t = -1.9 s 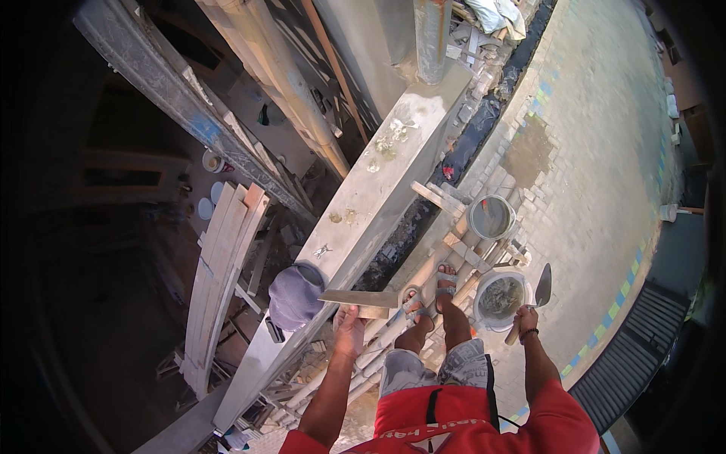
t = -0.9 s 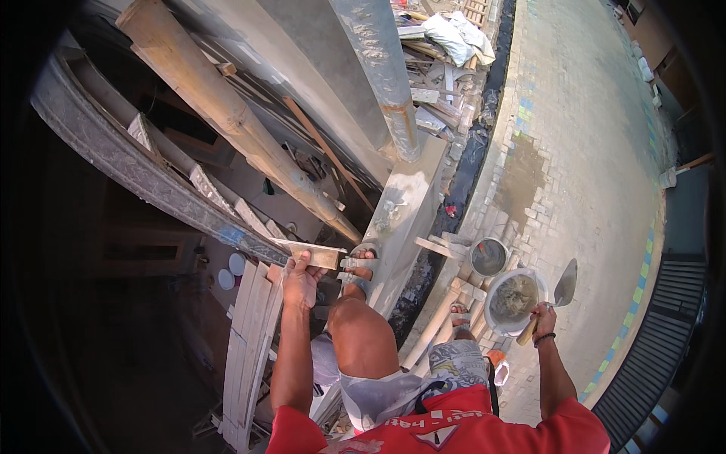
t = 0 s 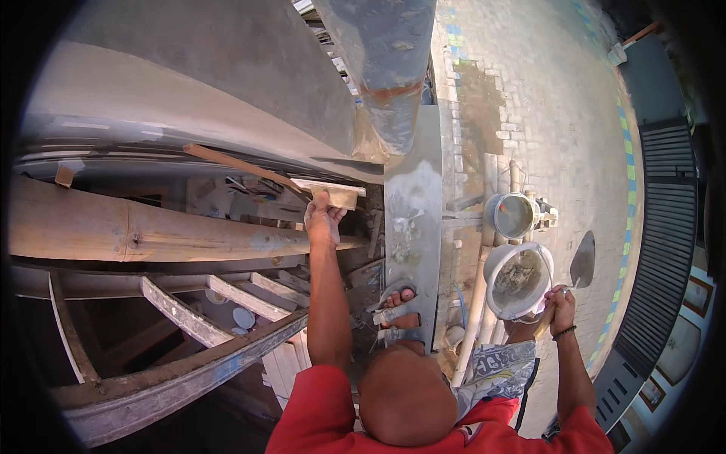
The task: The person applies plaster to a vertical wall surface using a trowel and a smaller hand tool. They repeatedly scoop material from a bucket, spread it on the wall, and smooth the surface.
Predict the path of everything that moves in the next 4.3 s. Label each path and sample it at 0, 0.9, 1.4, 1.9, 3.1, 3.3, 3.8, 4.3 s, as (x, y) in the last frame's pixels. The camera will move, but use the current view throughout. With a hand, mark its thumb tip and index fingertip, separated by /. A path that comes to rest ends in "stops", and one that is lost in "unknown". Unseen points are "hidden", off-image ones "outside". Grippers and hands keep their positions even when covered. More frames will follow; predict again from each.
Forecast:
pointed steel trowel with wooden handle: (582, 267) (553, 273) (553, 275) (551, 274) (534, 279) (534, 276) (506, 247) (405, 198)
rectangular wooden plastering float: (330, 193) (351, 167) (352, 164) (351, 164) (344, 163) (340, 164) (351, 166) (352, 164)
white bucket of plaster: (518, 279) (498, 283) (496, 284) (494, 282) (502, 287) (493, 288) stops
left hand: (325, 191)/(324, 193) (348, 168)/(346, 170) (351, 165)/(346, 167) (350, 165)/(346, 167) (339, 164)/(340, 162) (338, 166)/(339, 164) (349, 166)/(346, 166) (352, 164)/(349, 165)
right hand: (552, 293)/(553, 289) (527, 296)/(529, 293) (525, 298)/(527, 296) (525, 296)/(525, 295) (513, 295)/(519, 296) (514, 291)/(518, 293) (487, 285)/(492, 283) (411, 228)/(420, 237)

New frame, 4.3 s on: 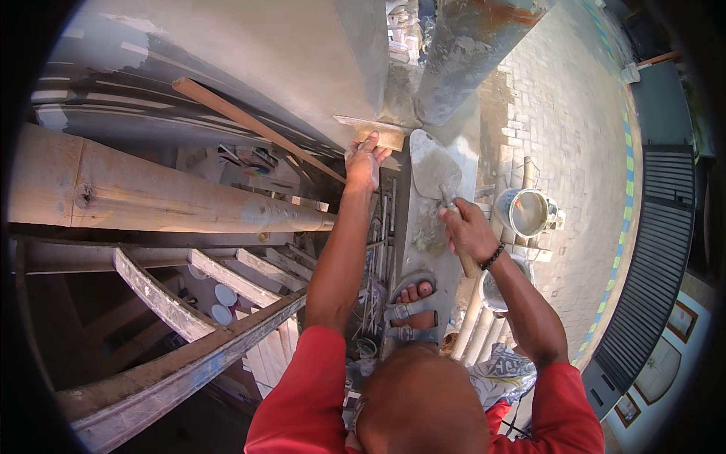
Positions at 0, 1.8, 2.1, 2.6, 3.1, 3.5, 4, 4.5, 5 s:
pointed steel trowel with wooden handle: (438, 176) (436, 169) (453, 176) (436, 167) (430, 163) (430, 162) (429, 162) (424, 156) (423, 155)
right hand: (443, 211)/(450, 223) (441, 198)/(445, 209) (457, 212)/(463, 225) (442, 202)/(448, 214) (436, 195)/(441, 208) (436, 195)/(440, 207) (435, 195)/(440, 207) (430, 190)/(436, 203) (429, 187)/(432, 199)

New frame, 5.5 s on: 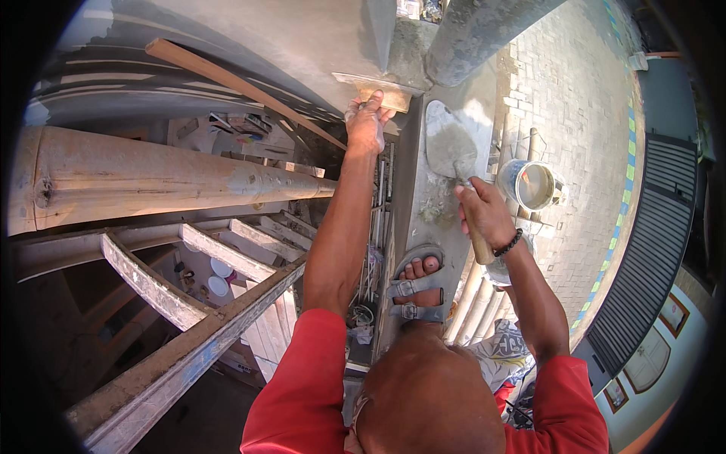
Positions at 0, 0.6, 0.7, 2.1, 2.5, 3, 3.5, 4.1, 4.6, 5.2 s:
pointed steel trowel with wooden handle: (451, 149) (500, 178) (518, 193) (505, 266) (506, 272) (501, 259) (498, 256) (500, 250) (502, 247) (504, 259)
rectangular wooden plastering float: (377, 91) (373, 92) (375, 91) (346, 89) (342, 89) stops
left hand: (378, 92)/(368, 93) (376, 92)/(367, 93) (377, 91)/(369, 92) (343, 89)/(343, 89) (337, 87)/(341, 89) (334, 87)/(343, 90) unknown
right hand: (458, 189)/(463, 202) (501, 226)/(499, 232) (515, 239)/(512, 242) (506, 295)/(510, 291) (508, 293)/(508, 291) (498, 281)/(498, 281) (486, 268)/(483, 272) (485, 262)/(484, 267) (495, 266)/(501, 263) (501, 286)/(507, 279)

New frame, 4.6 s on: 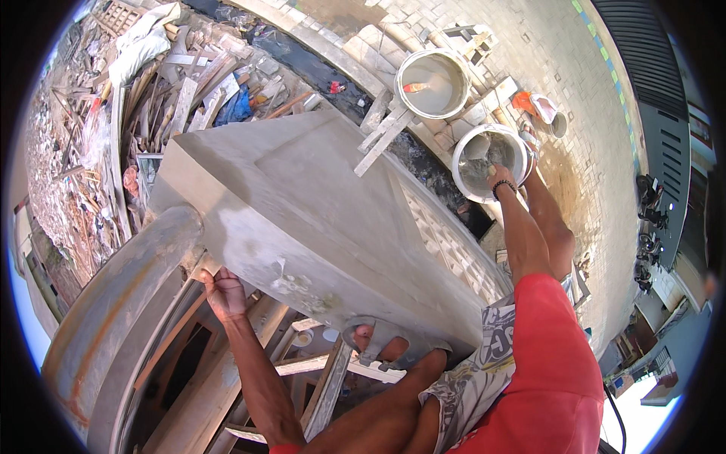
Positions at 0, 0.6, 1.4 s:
pointed steel trowel with wooden handle: (480, 151) (492, 162) (507, 166)
right hand: (490, 178)/(494, 165) (512, 191)/(514, 176) (520, 194)/(522, 184)

